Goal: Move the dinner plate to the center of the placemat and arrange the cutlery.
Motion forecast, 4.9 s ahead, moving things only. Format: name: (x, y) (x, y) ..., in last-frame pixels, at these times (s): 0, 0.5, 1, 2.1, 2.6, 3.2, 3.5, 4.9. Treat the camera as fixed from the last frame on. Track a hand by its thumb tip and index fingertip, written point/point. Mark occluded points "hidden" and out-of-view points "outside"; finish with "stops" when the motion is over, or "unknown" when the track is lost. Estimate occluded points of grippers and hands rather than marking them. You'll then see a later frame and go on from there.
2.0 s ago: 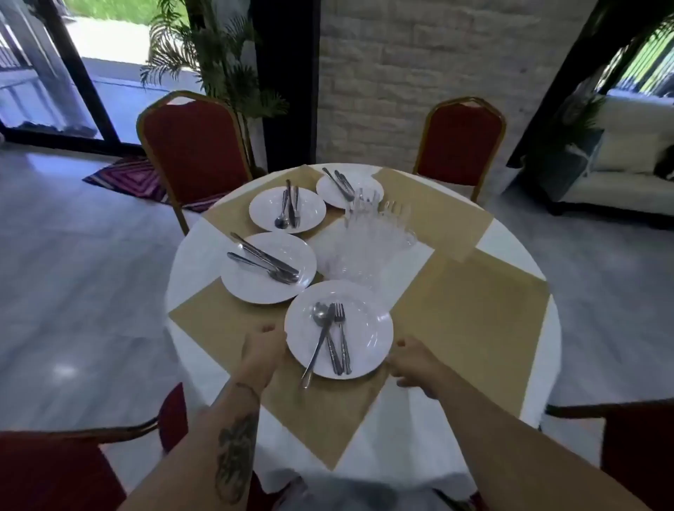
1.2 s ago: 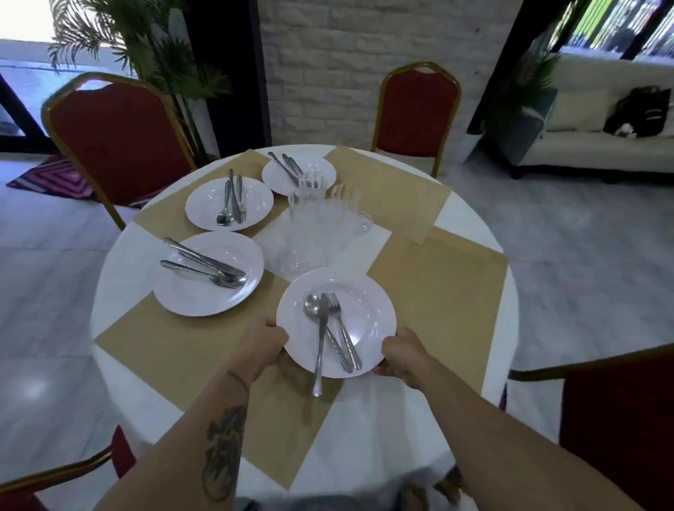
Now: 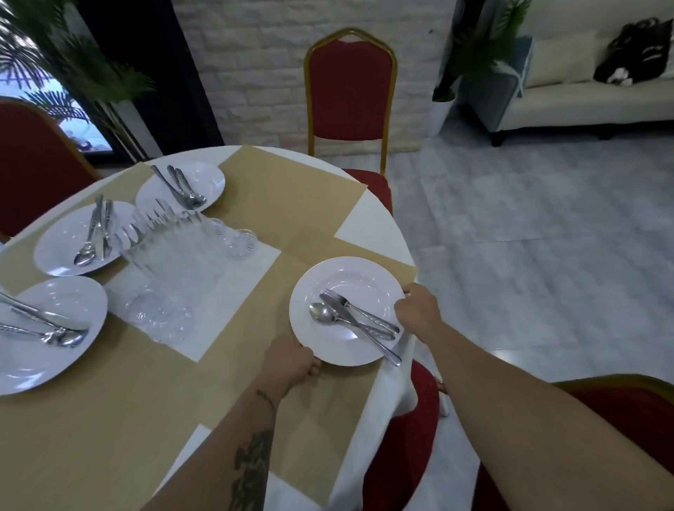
white dinner plate: (348, 311) (347, 311) (346, 318) (340, 322) stops
metal spoon: (345, 321) (343, 322) (337, 332) (262, 438) (260, 446) (264, 451) (268, 449) (271, 442)
metal fork: (361, 311) (347, 309) hidden (272, 436) (258, 442) (261, 451) (261, 451) (297, 437)
metal table knife: (360, 329) (349, 317) (343, 323) (284, 416) (282, 409) (282, 404) (271, 393) (289, 399)
left hand: (308, 359)/(318, 364) (306, 353)/(316, 363) (303, 364)/(313, 372) (251, 413)/(257, 421) (250, 425)/(247, 425) (254, 435)/(223, 431) (245, 427)/(232, 419) (293, 425)/(304, 418)
right hand: (406, 305)/(399, 297) (364, 322)/(366, 316) (361, 332)/(359, 331) (315, 421)/(311, 427) (316, 419)/(312, 425) (306, 408)/(306, 414) (293, 397)/(285, 391) (341, 418)/(345, 412)

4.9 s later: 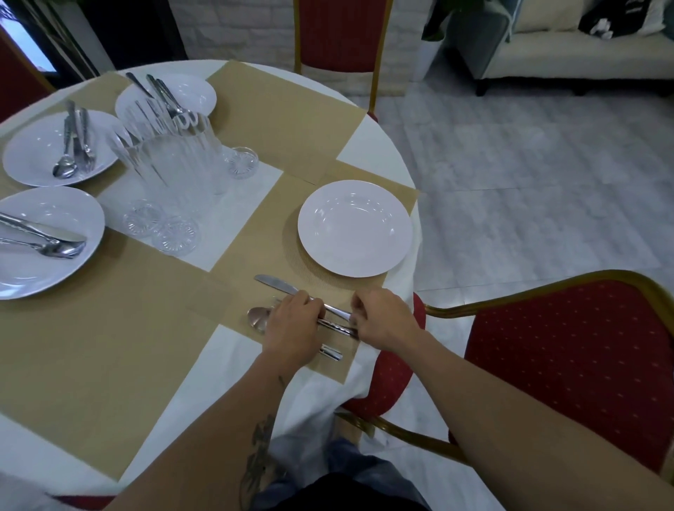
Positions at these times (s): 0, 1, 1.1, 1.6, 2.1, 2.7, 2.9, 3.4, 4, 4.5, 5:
metal spoon: (293, 334) (304, 342) (306, 347) (307, 344) stops
left hand: (311, 320)/(321, 315) (288, 345)/(300, 336) (292, 345)/(304, 338) (296, 339)/(305, 330) (247, 316)/(253, 301) (254, 316)/(263, 299) (253, 315)/(264, 299) (252, 310)/(261, 297) (261, 318)/(267, 311) (256, 319)/(265, 311) (219, 302)/(229, 293)
right hand: (355, 314)/(358, 310) (335, 339)/(334, 338) (331, 350)/(331, 348) (348, 348)/(346, 349) (386, 276)/(382, 273) (381, 280)/(376, 266) (381, 279)/(376, 268) (369, 299)/(361, 302) (357, 315)/(352, 314) (359, 313)/(356, 314) (320, 298)/(315, 285)

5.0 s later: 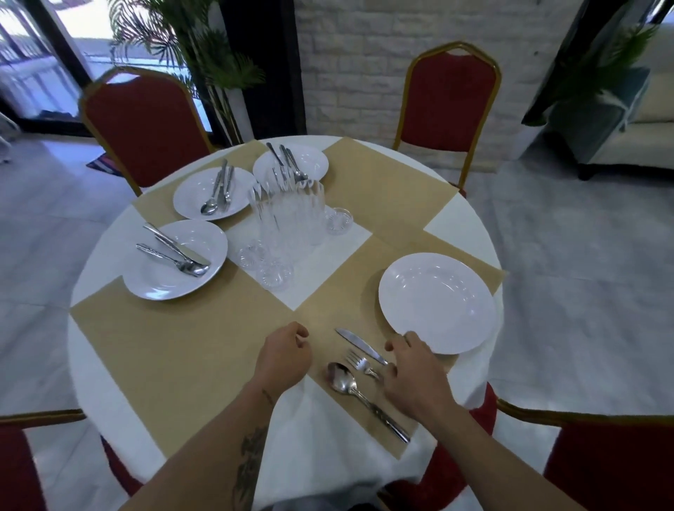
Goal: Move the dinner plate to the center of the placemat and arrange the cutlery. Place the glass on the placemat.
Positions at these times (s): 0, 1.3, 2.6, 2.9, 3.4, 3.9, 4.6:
tall clear glass: (309, 216) (294, 211) (290, 313) stops
round clear coaster: (275, 273) (285, 290) (293, 338) stops
tall clear glass: hidden hidden (302, 208) (302, 208) (309, 208) (312, 200) (395, 196)
round clear coaster: (338, 220) (338, 220) (338, 220) (338, 220) (339, 221) (358, 215) (396, 230)
left hand: (299, 342)/(308, 335) (274, 306)/(274, 302) (266, 327)/(267, 324) (272, 270)/(278, 263) (325, 236)/(299, 223) (328, 214)/(309, 215) (400, 210)/(390, 202)
right hand: (389, 361)/(386, 347) (278, 230)/(305, 226) (294, 330)/(297, 302) (341, 296)/(332, 277) (347, 238)/(356, 213) (351, 226)/(366, 195) (392, 233)/(399, 218)

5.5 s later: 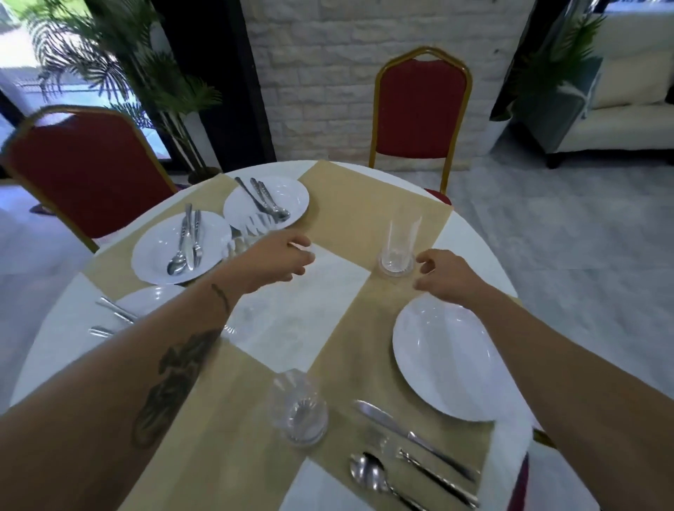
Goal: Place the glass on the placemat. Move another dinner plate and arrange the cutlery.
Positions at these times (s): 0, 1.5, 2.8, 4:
white dinner plate: (142, 309) (140, 357) (167, 460) (145, 490)
metal spoon: (155, 340) (155, 340) (175, 462) (126, 467)
metal fork: (131, 343) (131, 343) (155, 481) (114, 495)
metal table knife: (144, 324) (144, 324) (174, 443) (153, 445)
left hand: (312, 256)/(310, 246) (75, 458)/(104, 415) outside outside
right hand: (415, 287)/(418, 260) (167, 406)/(162, 397) outside/(208, 510) outside

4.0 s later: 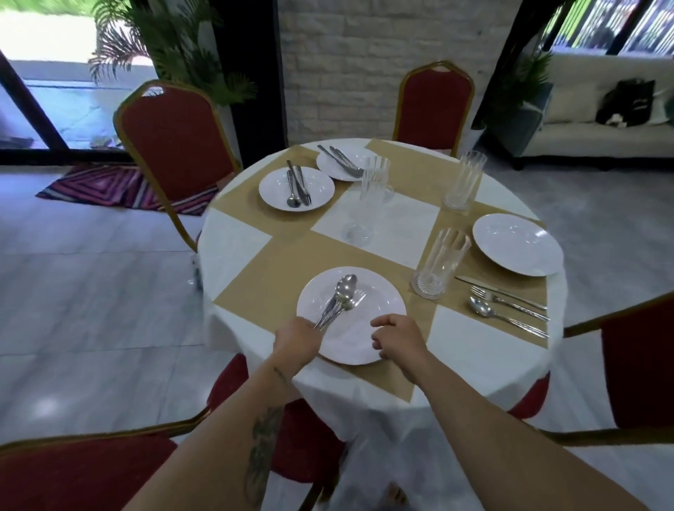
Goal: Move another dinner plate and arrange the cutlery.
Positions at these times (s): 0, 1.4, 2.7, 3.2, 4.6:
metal spoon: (337, 300) (252, 269) stops
metal fork: (340, 311) (258, 293) (270, 279) stops
metal table knife: (331, 303) (234, 263) (257, 271) (288, 277) (279, 286)
left hand: (313, 338)/(316, 342) (225, 287)/(232, 284) (241, 292)/(249, 286) (269, 299)/(280, 297) (242, 302)/(252, 294)
right hand: (381, 337)/(371, 327) (270, 278)/(268, 280) (287, 260)/(285, 258) (311, 261)/(300, 257) (284, 293)/(274, 287)

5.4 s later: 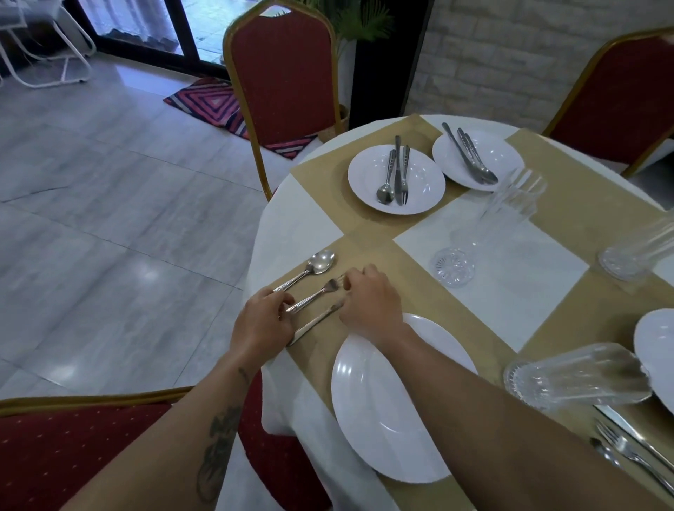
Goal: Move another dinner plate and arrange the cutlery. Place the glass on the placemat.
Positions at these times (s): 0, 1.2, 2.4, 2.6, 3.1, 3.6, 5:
tall clear glass: (498, 219) (498, 219) (498, 219) (498, 219) (498, 219) (501, 227) (384, 211)
round clear coaster: (453, 267) (453, 267) (453, 267) (453, 267) (453, 267) (455, 269) (368, 245)
left hand: (283, 311)/(295, 303) outside (128, 126)/(151, 128) (181, 128)/(198, 132) (360, 164)/(376, 168) (488, 228)/(497, 203) (374, 190)/(391, 189)
right hand: (348, 297)/(347, 288) (72, 404)/(87, 375) (201, 221)/(210, 215) (239, 226)/(249, 226) (379, 248)/(424, 272) (435, 251)/(468, 274) (360, 232)/(379, 249)

